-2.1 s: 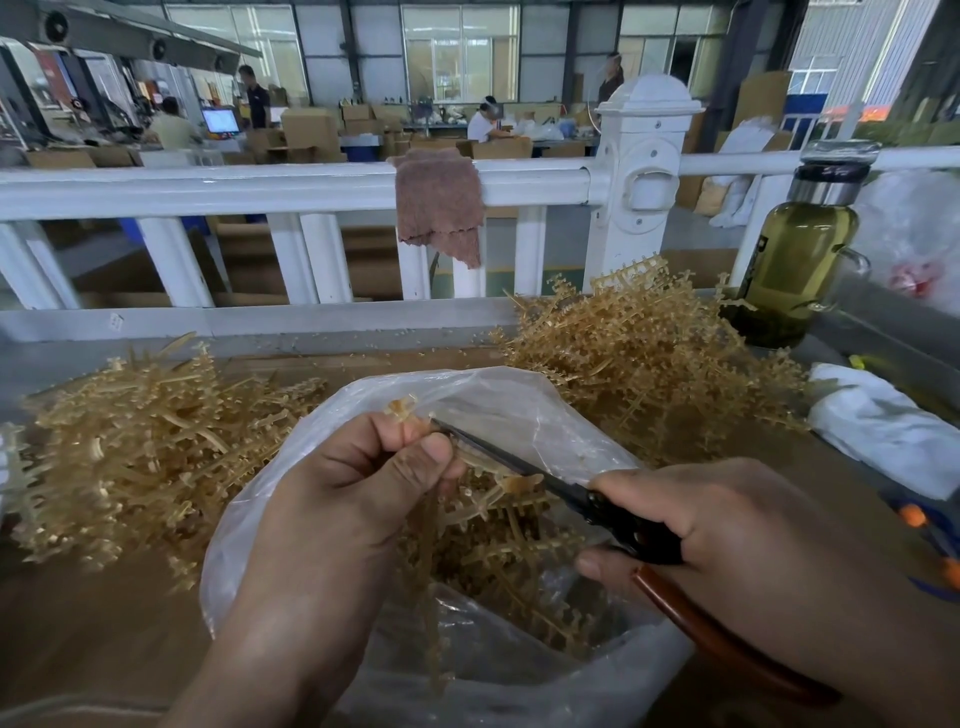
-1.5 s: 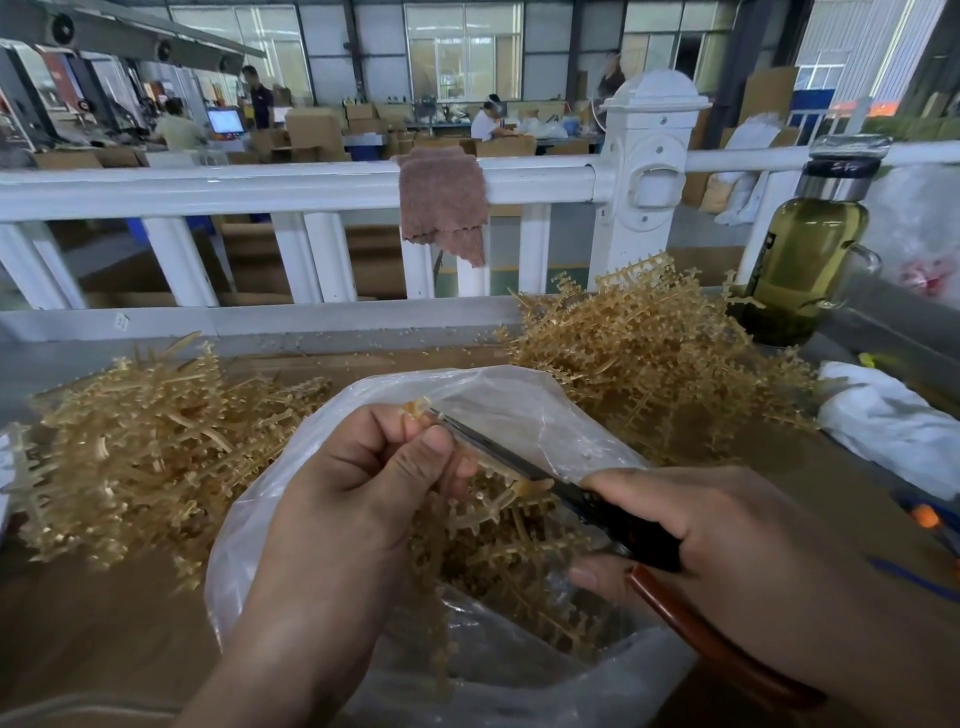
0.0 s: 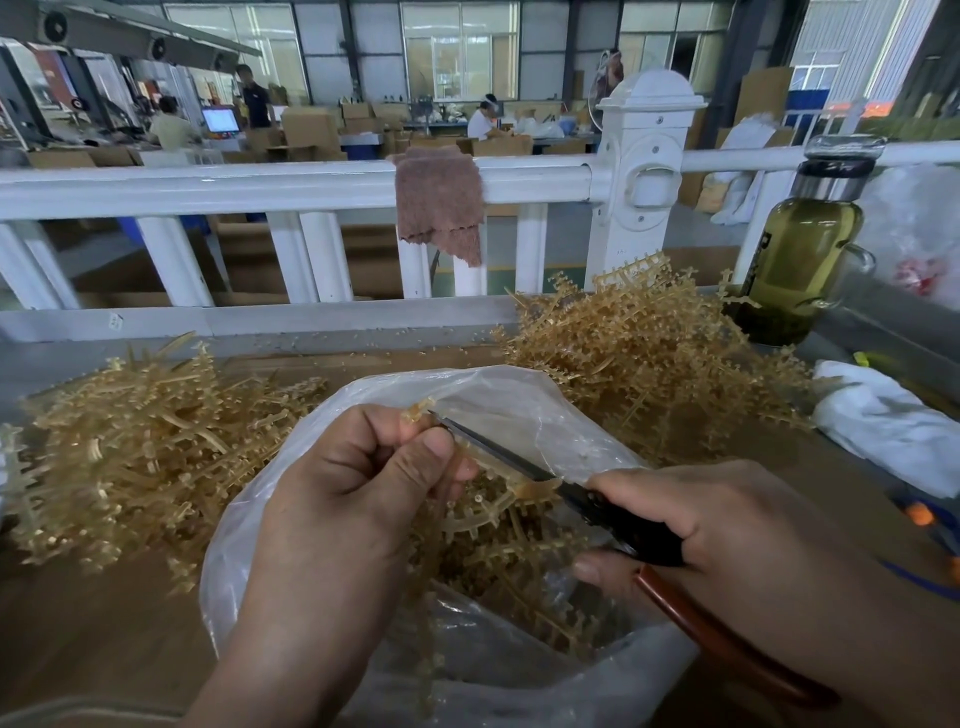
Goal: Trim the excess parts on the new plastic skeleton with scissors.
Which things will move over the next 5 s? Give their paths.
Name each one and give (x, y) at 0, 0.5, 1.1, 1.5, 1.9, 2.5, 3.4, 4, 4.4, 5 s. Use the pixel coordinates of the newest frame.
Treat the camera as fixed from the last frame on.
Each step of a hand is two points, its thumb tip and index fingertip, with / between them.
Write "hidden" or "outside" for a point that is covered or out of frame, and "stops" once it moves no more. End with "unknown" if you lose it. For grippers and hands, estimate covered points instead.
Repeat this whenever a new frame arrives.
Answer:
amber branched plastic skeleton: (446, 510) (434, 507) (452, 506) (463, 512) (461, 514) (463, 516) (463, 519) (475, 514) (474, 516) (490, 516)
left hand: (443, 436)/(448, 457) (425, 412)/(435, 430) (420, 427)/(430, 436) (422, 423)/(438, 445) (446, 422)/(434, 440) (420, 434)/(434, 443) (420, 436)/(434, 454) (423, 429)/(432, 443) (429, 432)/(438, 444) (439, 437)/(441, 448)
right hand: (577, 568)/(618, 550) (569, 573)/(620, 555) (559, 567)/(603, 543) (569, 566)/(579, 524) (577, 575)/(582, 537) (570, 565)/(591, 545) (573, 570)/(612, 561) (574, 580)/(602, 542) (563, 571)/(604, 545) (567, 564)/(589, 548)

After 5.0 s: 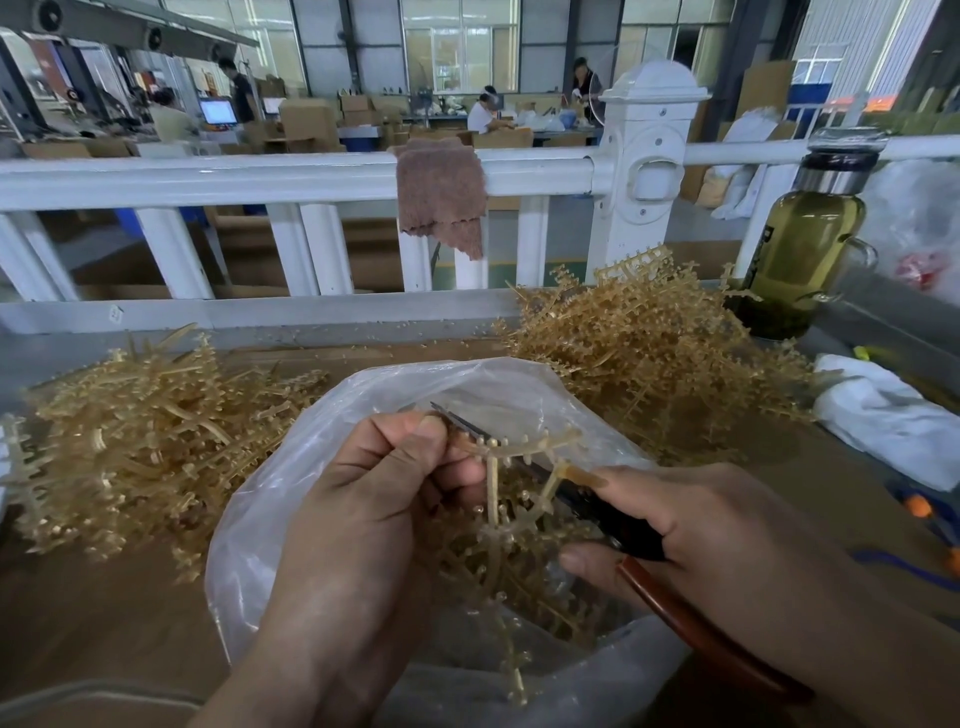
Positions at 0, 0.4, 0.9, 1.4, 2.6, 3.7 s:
scissors with red-brown handles: (597, 509) (594, 505) (651, 454) (611, 496) (673, 443) (600, 516)
amber branched plastic skeleton: (494, 507) (475, 507) (494, 530) (498, 579) (542, 456) (402, 373)
left hand: (443, 429)/(445, 440) (421, 414)/(440, 425) (446, 424)/(469, 434) (483, 441)/(493, 464) (552, 499)/(554, 475) (412, 401)/(417, 416)
right hand: (571, 555)/(591, 540) (552, 547)/(575, 526) (562, 509)/(564, 419) (553, 550)/(551, 459) (588, 480)/(604, 410) (561, 581)/(527, 496)

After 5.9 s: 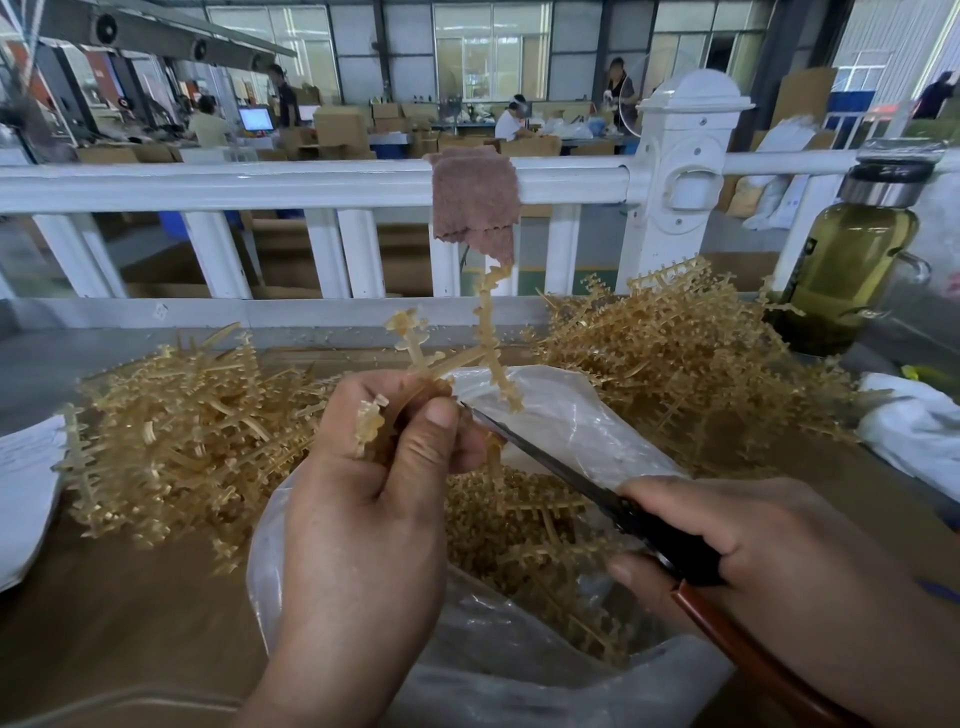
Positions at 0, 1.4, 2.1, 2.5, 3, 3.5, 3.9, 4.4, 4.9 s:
scissors with red-brown handles: hidden (623, 520) (625, 526) (633, 525) (622, 518) (618, 521) (616, 521) (610, 536) (618, 519)
amber branched plastic skeleton: hidden (452, 389) (449, 394) (446, 403) (447, 405) (456, 404) (452, 405) (452, 428) (450, 425)

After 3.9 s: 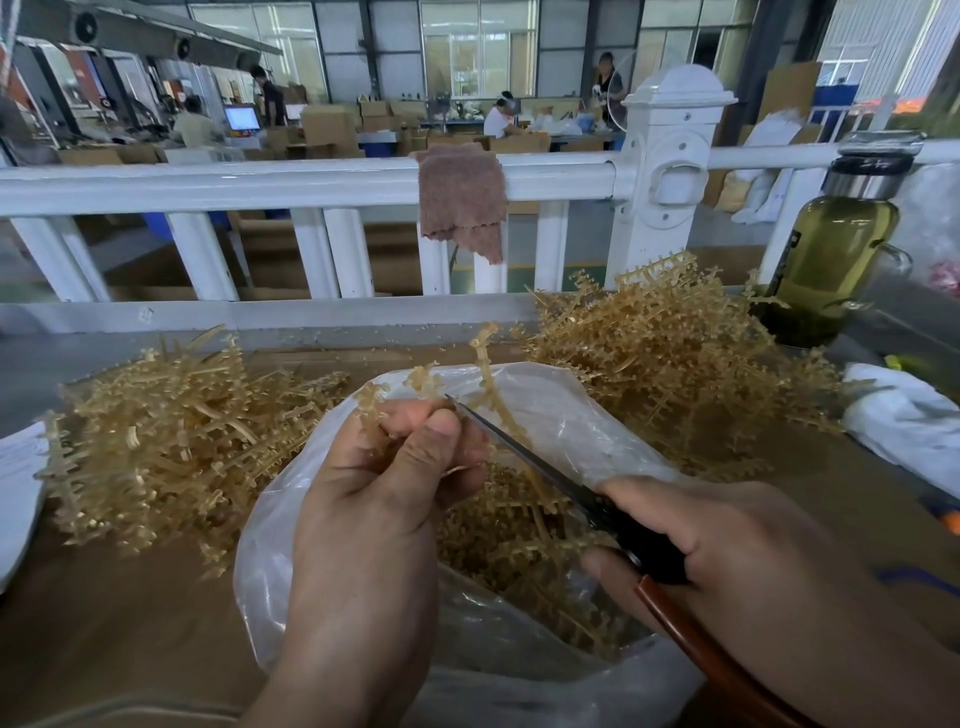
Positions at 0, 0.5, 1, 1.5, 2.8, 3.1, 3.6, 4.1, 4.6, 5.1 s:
scissors with red-brown handles: (610, 518) (605, 533) (612, 516) (606, 526) (613, 514) (602, 525) (602, 519) (603, 517) (612, 524) (664, 472)
amber branched plastic skeleton: (444, 405) (445, 428) (443, 426) (458, 446) (461, 451) (460, 456) (470, 455) (475, 453) (482, 459) (510, 474)
left hand: (444, 420)/(454, 423) (448, 426)/(455, 442) (431, 409)/(444, 431) (447, 417)/(454, 404) (435, 409)/(448, 427) (438, 415)/(449, 418) (439, 413)/(453, 427) (445, 413)/(459, 435) (452, 418)/(464, 442) (472, 422)/(489, 440)
right hand: (588, 566)/(606, 553) (580, 564)/(622, 571) (581, 560)/(633, 548) (582, 585)/(580, 528) (582, 571)/(576, 498) (581, 584)/(570, 523) (581, 569)/(570, 511) (585, 569)/(578, 526) (603, 564)/(604, 563) (597, 500)/(606, 435)

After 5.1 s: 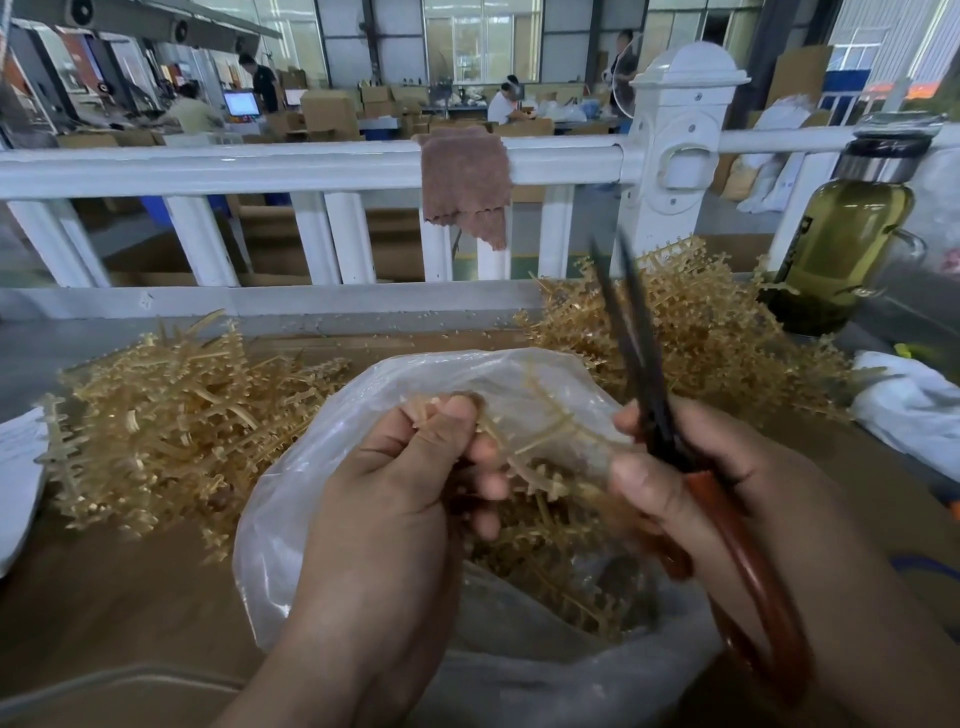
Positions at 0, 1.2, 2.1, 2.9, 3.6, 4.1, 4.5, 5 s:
scissors with red-brown handles: (670, 450) (763, 398) (620, 498) (623, 505) stops
amber branched plastic skeleton: (513, 453) (623, 489) (406, 359) (388, 348) stops
left hand: (475, 401)/(492, 419) (618, 524)/(607, 533) (422, 383)/(432, 401) (411, 380)/(406, 400) (413, 380)/(414, 406) stops
right hand: (602, 477)/(611, 414) (691, 432)/(691, 376) (574, 555)/(555, 478) (589, 589)/(562, 479) (573, 580)/(577, 511) (587, 575)/(576, 495) (588, 560)/(593, 522) (590, 555)/(604, 535)

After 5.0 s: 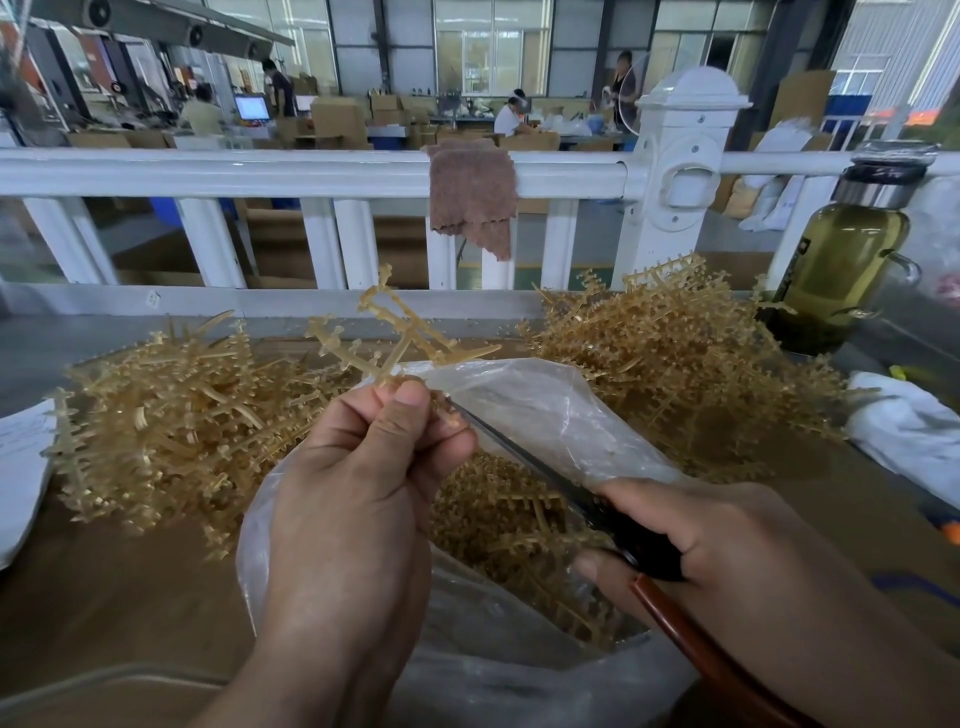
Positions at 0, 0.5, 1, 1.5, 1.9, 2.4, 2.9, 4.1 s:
amber branched plastic skeleton: (391, 360) (397, 357) (406, 359) (413, 358) (428, 358) (442, 363) (445, 365) (468, 376)
left hand: (417, 387)/(422, 413) (423, 387)/(428, 411) (430, 391)/(439, 413) (432, 391)/(446, 415) (449, 398)/(449, 419) (459, 405)/(460, 427) (454, 402)/(466, 421) (476, 402)/(479, 433)
right hand: (583, 568)/(597, 549) (581, 574)/(583, 528) (577, 566)/(586, 533) (581, 561)/(605, 552) (580, 564)/(588, 525) (596, 548)/(617, 545) (586, 569)/(584, 516) (588, 565)/(606, 536)

